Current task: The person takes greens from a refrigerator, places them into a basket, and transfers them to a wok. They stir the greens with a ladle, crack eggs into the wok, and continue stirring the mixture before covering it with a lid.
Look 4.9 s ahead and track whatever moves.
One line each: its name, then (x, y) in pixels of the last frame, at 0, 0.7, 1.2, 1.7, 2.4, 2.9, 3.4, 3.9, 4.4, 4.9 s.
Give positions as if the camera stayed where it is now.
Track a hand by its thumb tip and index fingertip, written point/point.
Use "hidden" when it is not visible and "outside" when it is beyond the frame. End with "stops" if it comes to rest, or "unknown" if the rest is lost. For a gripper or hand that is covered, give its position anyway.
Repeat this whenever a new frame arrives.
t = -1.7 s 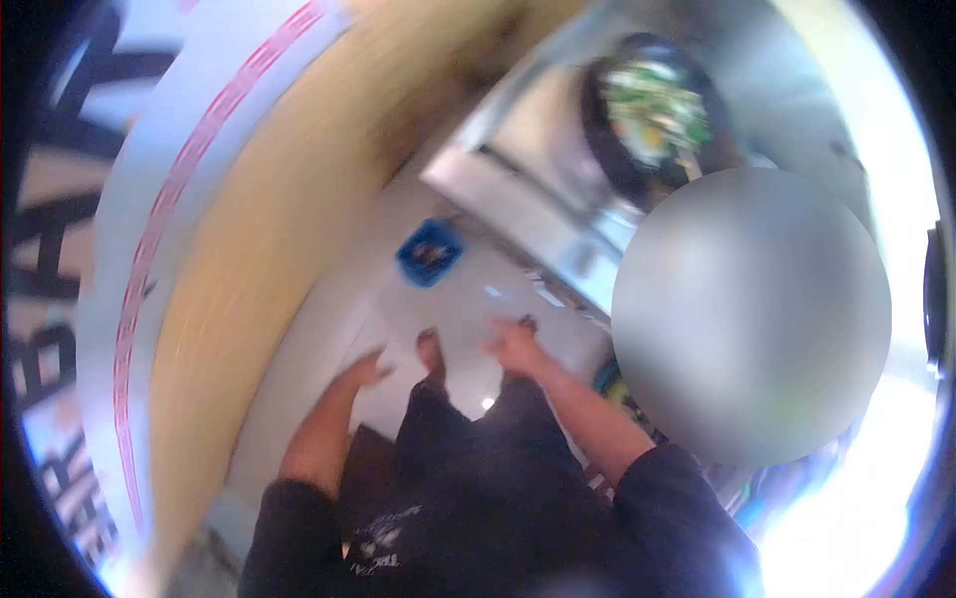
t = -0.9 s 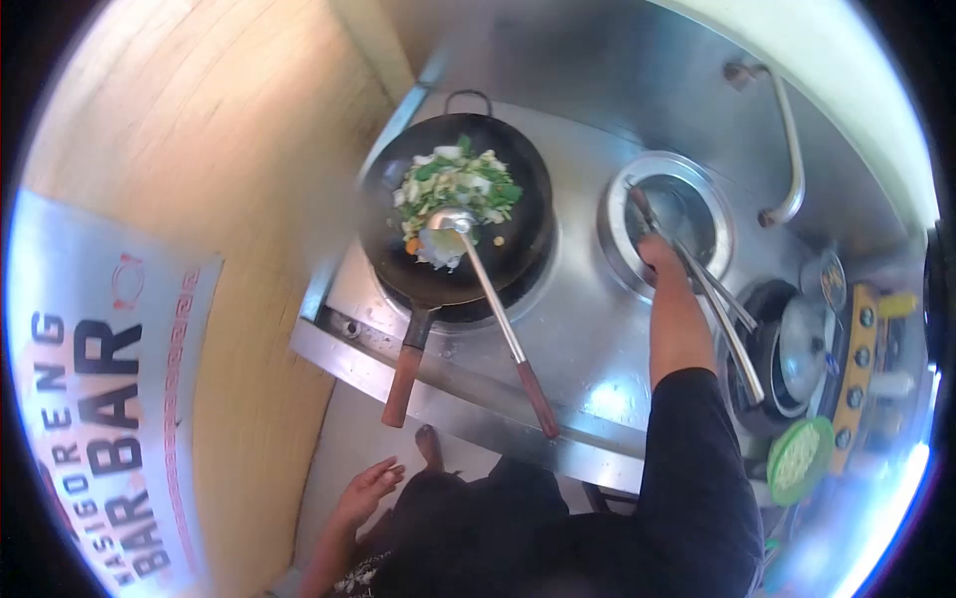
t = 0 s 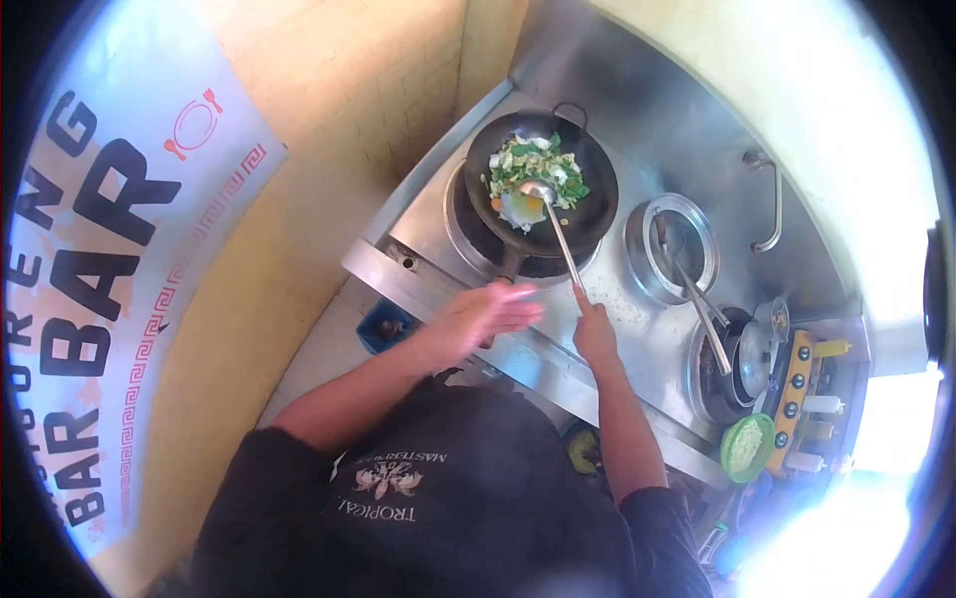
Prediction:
long metal ladle with wooden grip: (562, 244) (577, 258) (572, 221) (578, 246) (580, 246) (574, 262) (574, 260) (596, 250) (580, 215) (581, 250)
left hand: (489, 278)/(525, 285) (327, 392)/(335, 408) (337, 363)/(341, 370) (338, 397)/(342, 404) (380, 415)/(385, 419) (450, 331)/(457, 337) (511, 299)/(506, 303) (538, 330)/(532, 328) (516, 312)/(508, 306) (540, 325)/(534, 325)
right hand: (580, 316)/(584, 284) (606, 310)/(606, 282) (602, 278)/(599, 251) (605, 290)/(602, 263) (609, 292)/(604, 263) (606, 320)/(601, 289) (600, 306)/(600, 279) (629, 307)/(622, 274) (592, 264)/(595, 237) (617, 305)/(612, 274)

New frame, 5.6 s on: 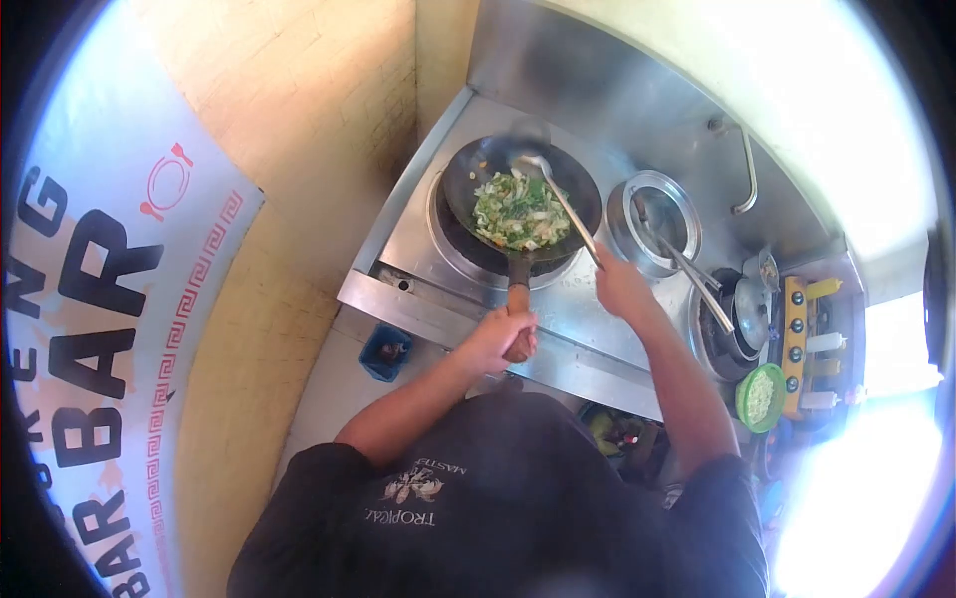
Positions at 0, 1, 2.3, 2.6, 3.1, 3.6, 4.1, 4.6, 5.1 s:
long metal ladle with wooden grip: (572, 218) (552, 230) (579, 218) (580, 270) (573, 219) (590, 258) (568, 251) (553, 218) (586, 227)
left hand: (539, 318)/(533, 319) (520, 304)/(494, 292) (510, 310)/(502, 310) (536, 318)/(530, 319) (528, 317)/(521, 319) (543, 324)/(537, 325) (494, 328)/(501, 335) (439, 394)/(442, 404) (529, 321)/(523, 321)
right hand: (598, 267)/(596, 238) (591, 282)/(581, 258) (612, 259)/(606, 238) (631, 308)/(617, 286) (614, 269)/(605, 244) (643, 297)/(632, 281) (602, 295)/(595, 271) (591, 264)/(583, 237) (625, 264)/(618, 245)

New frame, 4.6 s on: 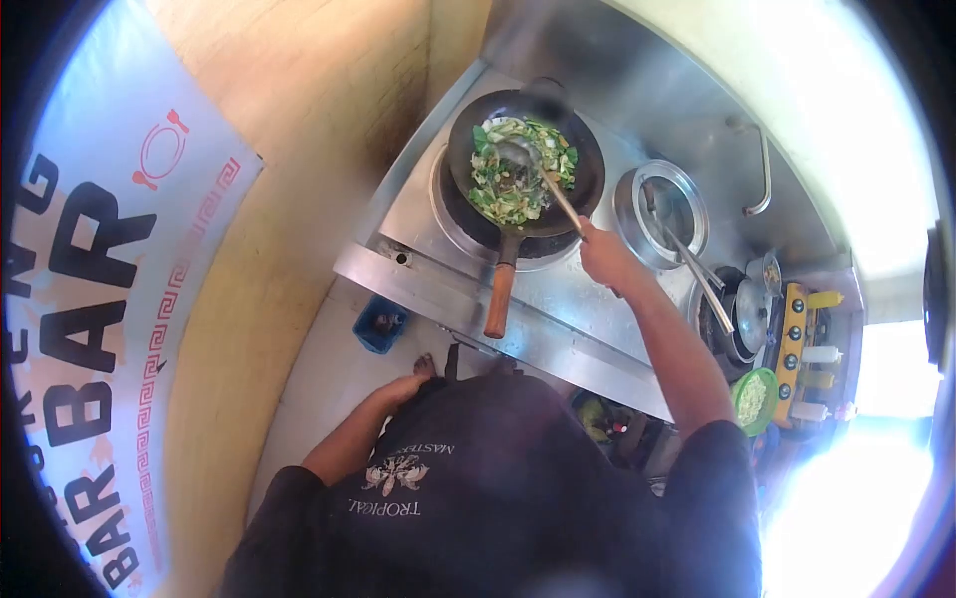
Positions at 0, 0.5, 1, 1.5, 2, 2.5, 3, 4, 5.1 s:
black wok with wooden handle: (526, 164) (527, 166) (526, 168) (531, 177) (533, 181) (524, 167) (527, 184) (524, 167) (526, 166)
long metal ladle with wooden grip: (560, 200) (594, 213) (565, 213) (567, 183) (595, 237) (558, 235) (575, 226) (567, 234) (562, 167)
left hand: (431, 371)/(433, 381) (527, 303)/(521, 304) (524, 301)/(516, 301) (541, 307)/(534, 309) (547, 312)/(542, 313) (520, 305)/(514, 301) (541, 321)/(533, 321) (516, 306)/(511, 301) (505, 303)/(503, 301)
right hand: (596, 251)/(590, 222) (632, 255)/(625, 235) (597, 264)/(592, 239) (585, 237)/(584, 210) (639, 292)/(632, 262) (597, 287)/(593, 258) (611, 273)/(606, 246) (602, 288)/(596, 260) (577, 228)/(583, 202)

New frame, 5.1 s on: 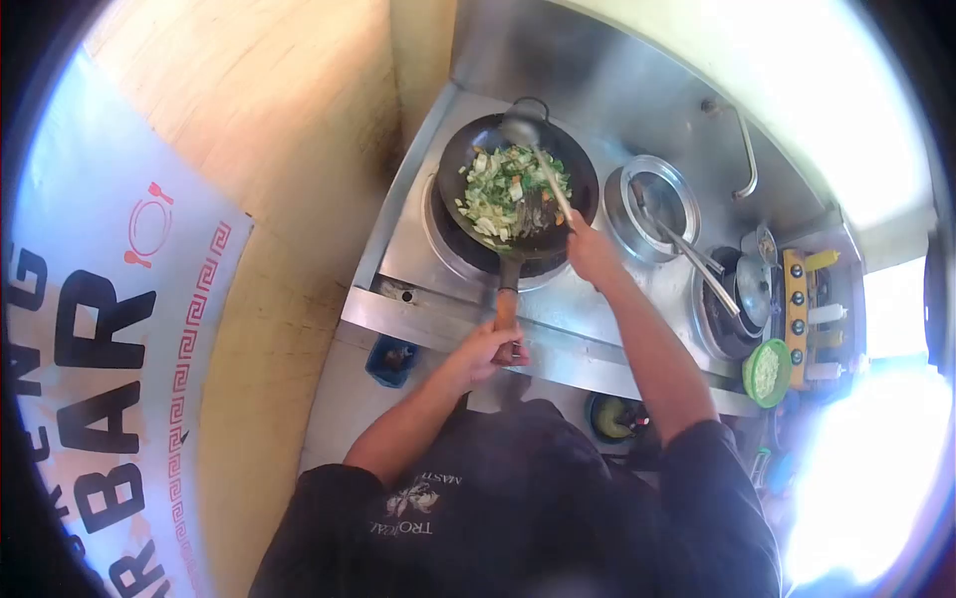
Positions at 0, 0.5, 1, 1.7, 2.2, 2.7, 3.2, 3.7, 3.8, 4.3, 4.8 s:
long metal ladle with wooden grip: (554, 185) (601, 263) (551, 252) (544, 230) (577, 273) (569, 239) (591, 291) (613, 258) (607, 281) (767, 357) (781, 396)
left hand: (519, 328)/(516, 325) (556, 331)/(549, 328) (534, 323)/(528, 318) (529, 318)/(525, 320) (438, 346)/(434, 345) (433, 298)/(417, 295) (431, 295)/(422, 294) (440, 264)/(431, 262) (458, 224)/(450, 225) (760, 249)/(745, 245) (769, 291)/(770, 280)
right hand: (578, 243)/(580, 216) (642, 302)/(632, 274) (589, 303)/(581, 274) (580, 283)/(572, 253) (622, 327)/(615, 302) (598, 308)/(600, 282) (629, 349)/(622, 318) (631, 318)/(635, 290) (626, 330)/(626, 308) (760, 415)/(751, 394) (767, 437)/(768, 428)

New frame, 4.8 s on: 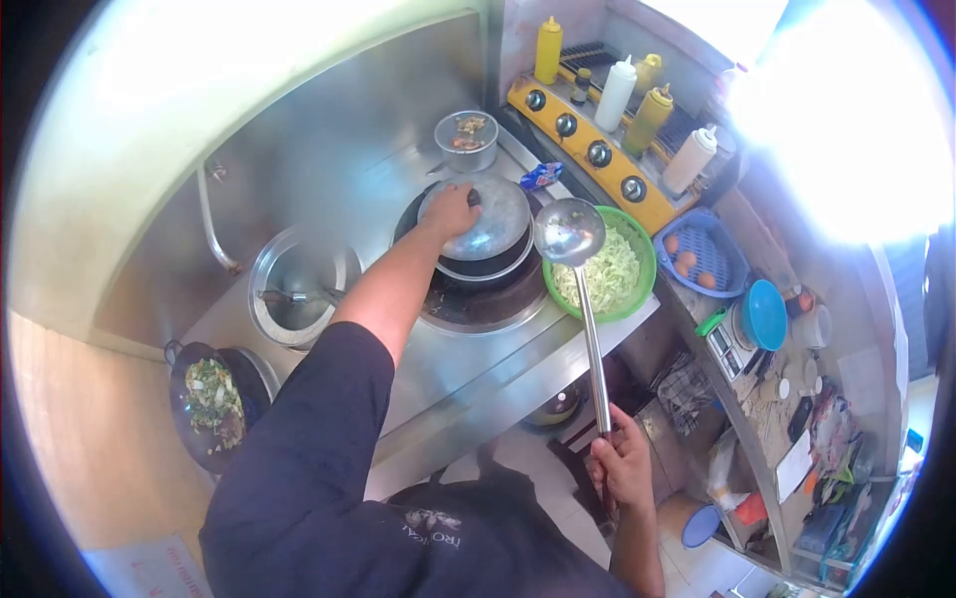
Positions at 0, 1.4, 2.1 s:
long metal ladle with wooden grip: (590, 338) (522, 274) (440, 349)
round metal pot lid with knob: (476, 215) (200, 505) (190, 524)
left hand: (474, 199)/(466, 185) (179, 522)/(176, 519) (173, 542)/(173, 539)
right hand: (595, 439)/(605, 404) (541, 294)/(540, 273) (467, 375)/(465, 346)

